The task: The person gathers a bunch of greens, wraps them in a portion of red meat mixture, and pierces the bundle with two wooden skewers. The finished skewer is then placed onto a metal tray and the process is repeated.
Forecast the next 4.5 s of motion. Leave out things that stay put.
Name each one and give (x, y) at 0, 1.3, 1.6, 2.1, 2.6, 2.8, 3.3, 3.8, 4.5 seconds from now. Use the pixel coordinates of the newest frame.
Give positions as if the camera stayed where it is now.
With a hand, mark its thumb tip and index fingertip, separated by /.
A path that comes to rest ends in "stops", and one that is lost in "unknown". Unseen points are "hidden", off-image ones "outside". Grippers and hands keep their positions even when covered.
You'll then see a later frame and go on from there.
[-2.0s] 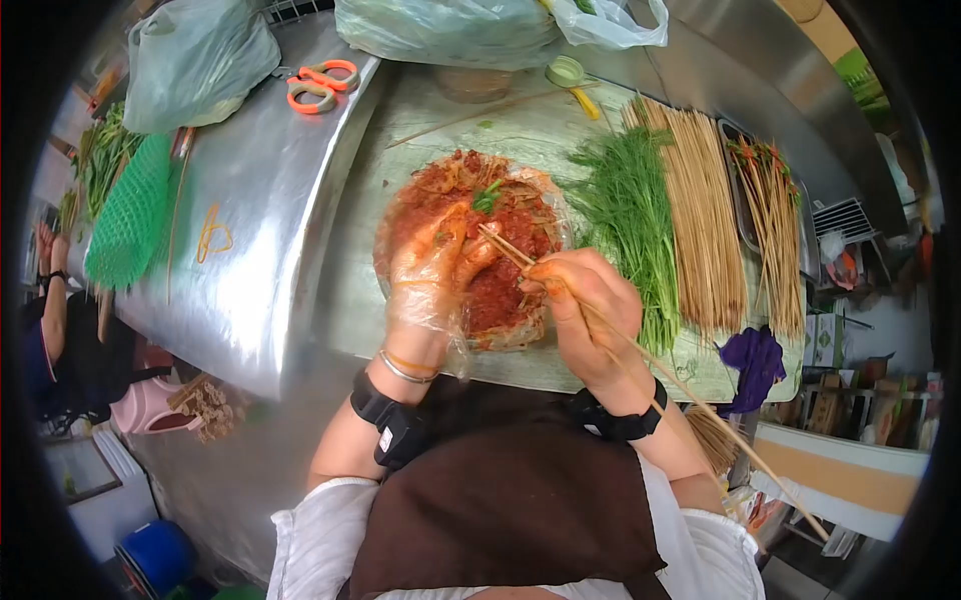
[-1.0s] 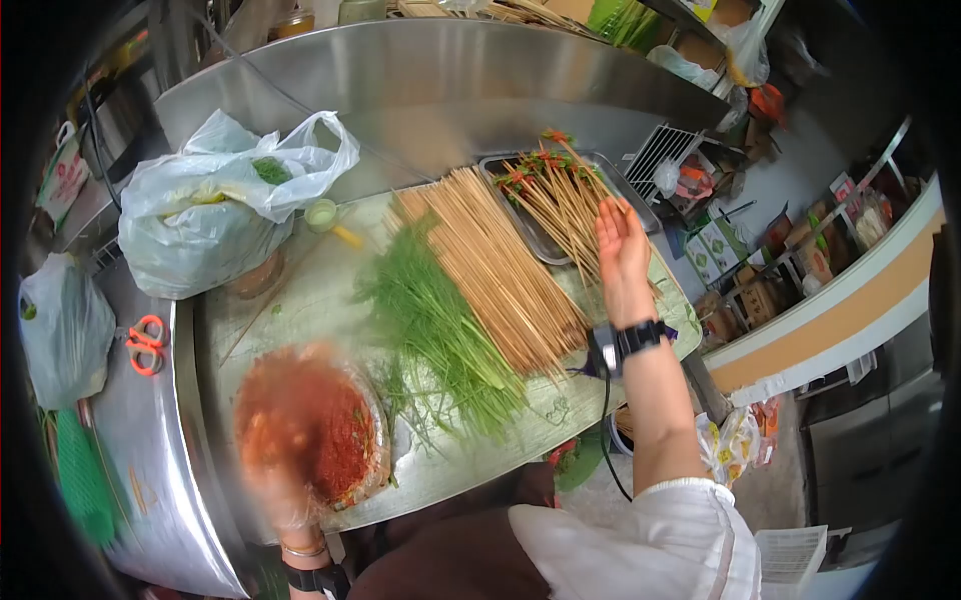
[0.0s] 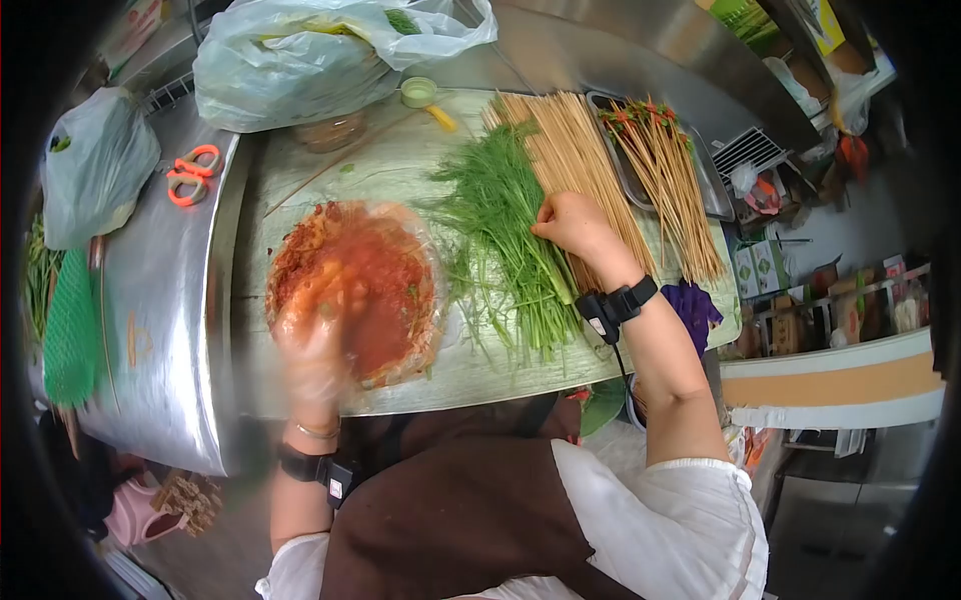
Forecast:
sprig of feathery greens: (544, 228) (533, 230) (550, 165) (548, 174) (543, 178) (537, 176) (514, 181) stops
right hand: (538, 228)/(547, 223) (527, 227)/(539, 226) (562, 198)/(557, 194) (568, 200)/(559, 184) (559, 209)/(552, 201) (557, 200)/(554, 194) (552, 224)/(552, 214) (526, 221)/(530, 200) (524, 253)/(526, 246)

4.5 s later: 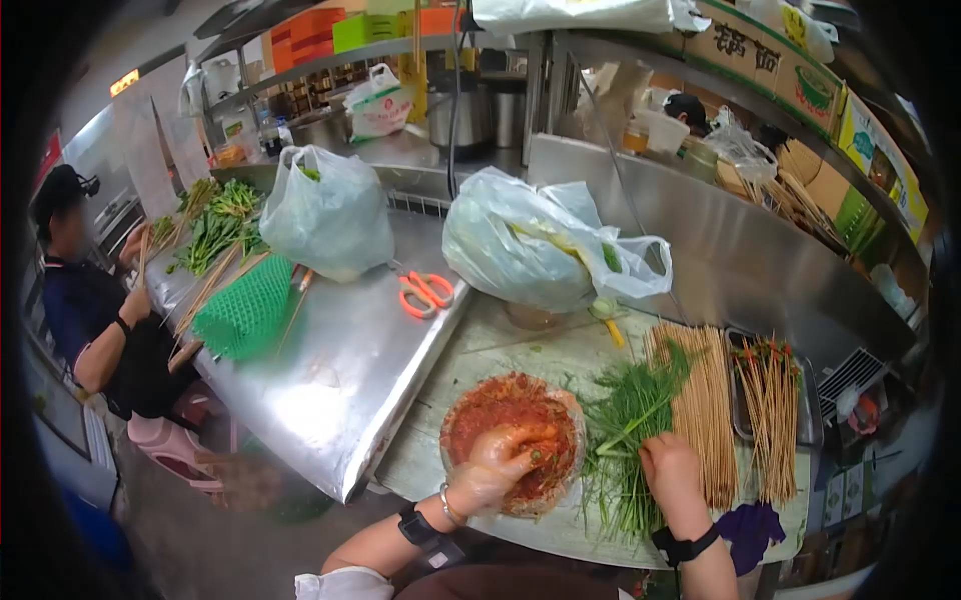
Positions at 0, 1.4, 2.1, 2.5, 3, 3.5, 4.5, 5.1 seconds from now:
small bunch of greens: hidden (594, 365) (565, 434) (571, 437) (556, 441) (553, 437) (594, 440) (594, 475)
left hand: (541, 454)/(551, 437) (556, 418)/(558, 406) (536, 434)/(539, 426) (544, 444)/(547, 432) (541, 449)/(551, 435) (526, 437)/(532, 428) (472, 415)/(477, 401) (497, 422)/(502, 415)
right hand: (644, 455)/(647, 450) (623, 446)/(621, 439) (579, 446)/(585, 425) (573, 445)/(572, 434) (573, 440)/(573, 433) (571, 441)/(574, 427) (611, 446)/(613, 437) (607, 480)/(611, 473)

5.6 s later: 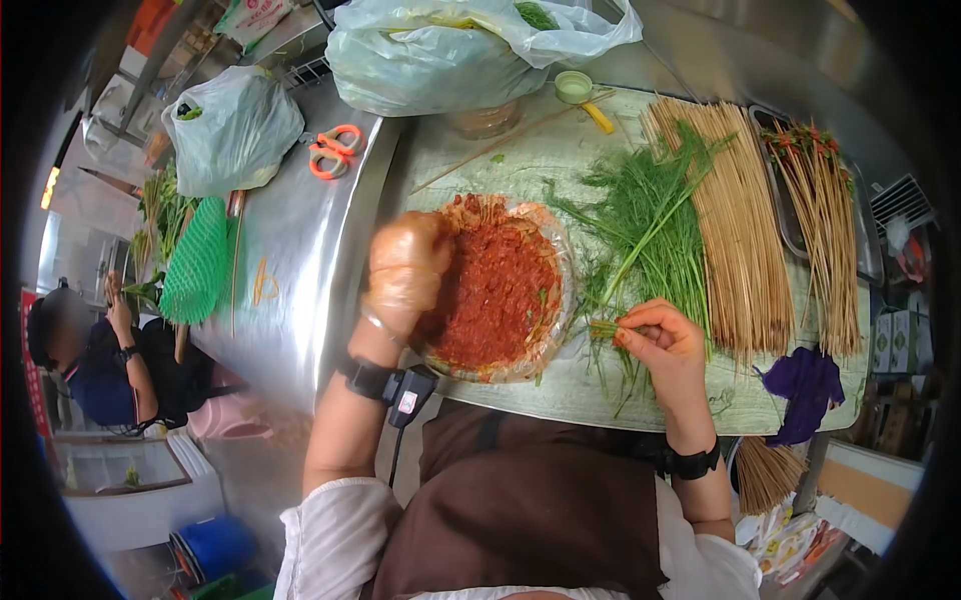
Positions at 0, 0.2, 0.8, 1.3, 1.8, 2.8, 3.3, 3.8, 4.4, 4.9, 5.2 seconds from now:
small bunch of greens: (604, 328) (595, 332) (582, 337) (586, 329) (557, 299) (497, 283) (493, 279) (488, 278) (450, 250) (473, 275) (483, 281)
portion of red meat mixture: hidden (429, 236) (442, 261) (443, 264) (453, 285) (483, 293) (479, 290) (475, 290) (446, 269) (466, 287) (475, 290)
pair of wooden skewers: hidden hidden hidden hidden hidden hidden hidden (765, 230) (612, 245) (612, 278) (610, 245)
left hand: (443, 244)/(441, 234) (428, 239)/(431, 228) (435, 265)/(441, 245) (448, 278)/(454, 256) (456, 297)/(462, 275) (471, 291)/(481, 273) (469, 287)/(478, 271) (463, 287)/(472, 270) (429, 275)/(430, 261) (450, 295)/(461, 271) (457, 298)/(470, 276)
right hand: (620, 337)/(625, 324) (613, 338)/(616, 325) (598, 343)/(603, 331) (604, 336)/(612, 323) (587, 309)/(585, 295) (688, 215)/(691, 204) (755, 227)/(763, 237) (757, 213)/(761, 220) (575, 265)/(574, 253) (612, 251)/(580, 263) (607, 219)/(578, 235)

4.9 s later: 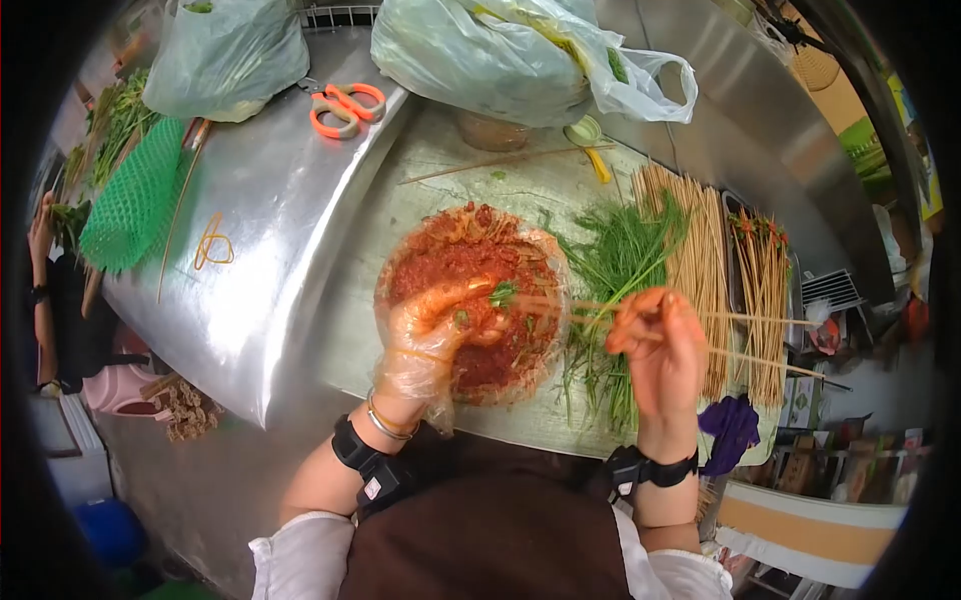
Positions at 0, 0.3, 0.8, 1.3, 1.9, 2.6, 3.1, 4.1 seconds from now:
small bunch of greens: (503, 294) (511, 301) (515, 294) (486, 267) (491, 264) (495, 266) (464, 244) hidden
portion of red meat mixture: (493, 304) (499, 310) (505, 304) (482, 283) (484, 282) (486, 283) (458, 267) hidden
pair of wooden skewers: (661, 325) (647, 295) (669, 287) (654, 373) (628, 393) (630, 452) (617, 378) hidden
left hand: (478, 310)/(484, 286) (482, 314)/(491, 294) (483, 312)/(497, 289) (456, 293)/(466, 268) (459, 295)/(471, 270) (474, 299)/(476, 266) (456, 283)/(450, 242) (467, 300)/(459, 256)
right hand: (664, 303)/(633, 307) (650, 272)/(620, 279) (641, 261)/(611, 276) (644, 340)/(610, 337) (607, 372)/(578, 354) (559, 369)/(551, 356) (603, 366)/(599, 348) (720, 286)/(712, 283)

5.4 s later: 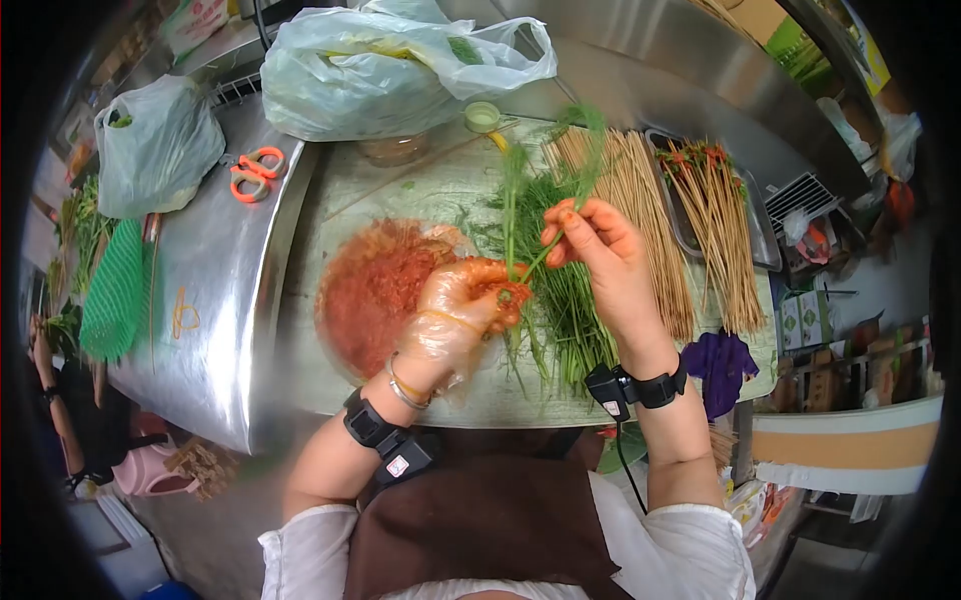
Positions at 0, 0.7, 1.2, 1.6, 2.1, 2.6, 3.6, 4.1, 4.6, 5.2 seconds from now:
sprig of feathery greens: (529, 232) (413, 183) (526, 205) (586, 220) (616, 198) (535, 304) (474, 304) (493, 311) (472, 391) (500, 355)
left hand: (517, 289)/(525, 279) (431, 264)/(451, 252) (483, 300)/(503, 294) (501, 301)/(519, 301) (530, 312)/(541, 287) (481, 290)/(493, 250) (426, 306)/(436, 296) (374, 310)/(383, 285) (353, 310)/(364, 292) (420, 295)/(421, 289)
right hand: (568, 216)/(549, 218) (653, 207)/(645, 197) (519, 234)/(509, 233) (551, 254)/(554, 247) (634, 249)/(638, 266) (566, 336)/(581, 353) (461, 317)/(458, 300) (502, 312)/(502, 301) (489, 387)/(489, 379) (523, 357)/(525, 348)

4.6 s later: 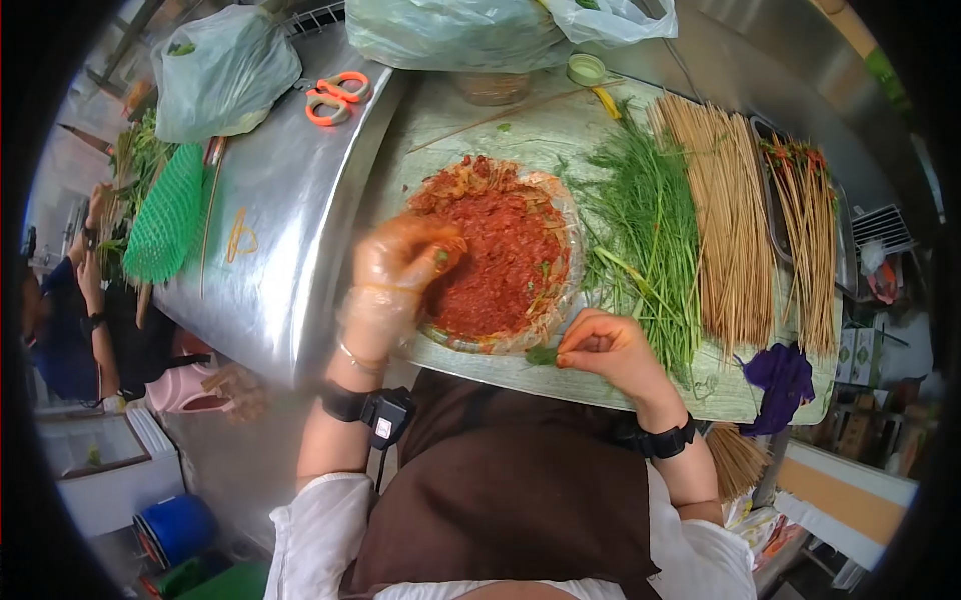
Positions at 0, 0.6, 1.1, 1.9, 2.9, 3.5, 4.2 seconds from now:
sprig of feathery greens: (542, 355) (589, 321) (588, 321) (585, 327) (488, 275) (522, 263) (518, 260)
portion of red meat mixture: hidden hidden (489, 204) (490, 225) (485, 270) (505, 266) (502, 267)
left hand: (433, 251)/(448, 233) (508, 244)/(509, 238) (483, 219)/(490, 203) (491, 222)/(507, 220) (472, 267)/(487, 254) (494, 271)/(508, 255) (487, 270)/(506, 249)
right hand: (567, 356)/(569, 349) (607, 331)/(611, 321) (608, 331)/(610, 321) (604, 334)/(608, 326) (517, 281)/(517, 270) (714, 208)/(721, 208) (750, 217)/(748, 225)

